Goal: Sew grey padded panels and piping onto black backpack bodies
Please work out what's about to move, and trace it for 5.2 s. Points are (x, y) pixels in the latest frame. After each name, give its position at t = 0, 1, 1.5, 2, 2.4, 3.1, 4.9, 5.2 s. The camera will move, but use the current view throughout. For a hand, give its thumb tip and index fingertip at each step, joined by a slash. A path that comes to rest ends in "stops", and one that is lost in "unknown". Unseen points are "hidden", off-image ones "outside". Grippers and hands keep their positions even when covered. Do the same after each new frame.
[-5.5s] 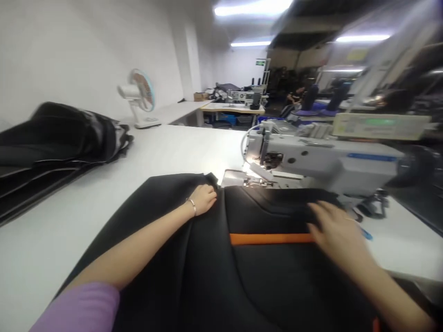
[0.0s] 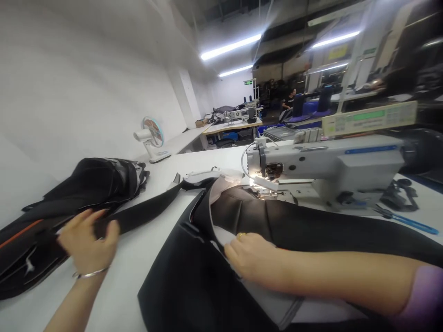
black fabric body with orange stripe and grey panels: (253, 247) hidden hidden (261, 271) (259, 265) (266, 276) (287, 242) (321, 222)
blue-handled snips: (408, 222) (408, 222) (408, 222) (390, 217) (386, 206) (390, 214) stops

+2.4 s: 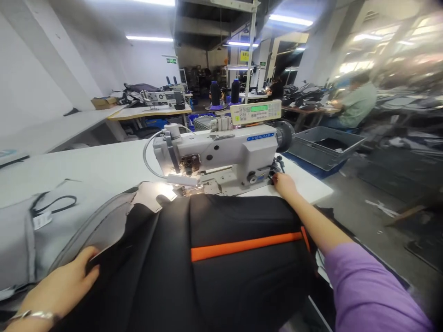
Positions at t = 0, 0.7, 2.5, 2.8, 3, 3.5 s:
black fabric body with orange stripe and grey panels: (190, 263) (193, 275) (210, 231) (237, 200) (253, 202) (213, 240)
left hand: (97, 261)/(99, 256) (99, 272)/(102, 262) unknown
right hand: (276, 179)/(276, 179) outside (162, 198)/(153, 198) (158, 198)/(156, 201) (156, 198)/(165, 202) (165, 205)/(166, 197)

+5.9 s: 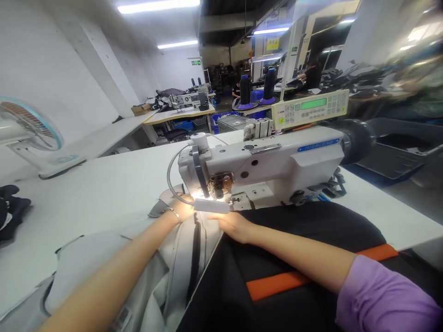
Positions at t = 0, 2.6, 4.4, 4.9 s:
black fabric body with orange stripe and grey panels: (242, 281) (242, 291) (240, 303) (242, 292)
left hand: (195, 204)/(193, 211) (203, 230)/(205, 233) (200, 226)/(206, 225) unknown
right hand: (219, 223)/(207, 222) (210, 243)/(202, 238) unknown

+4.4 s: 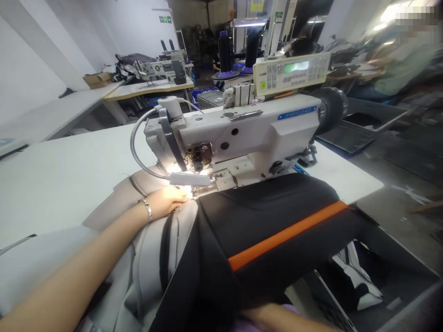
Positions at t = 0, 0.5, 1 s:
black fabric body with orange stripe and grey panels: (225, 263) (226, 253) (228, 244)

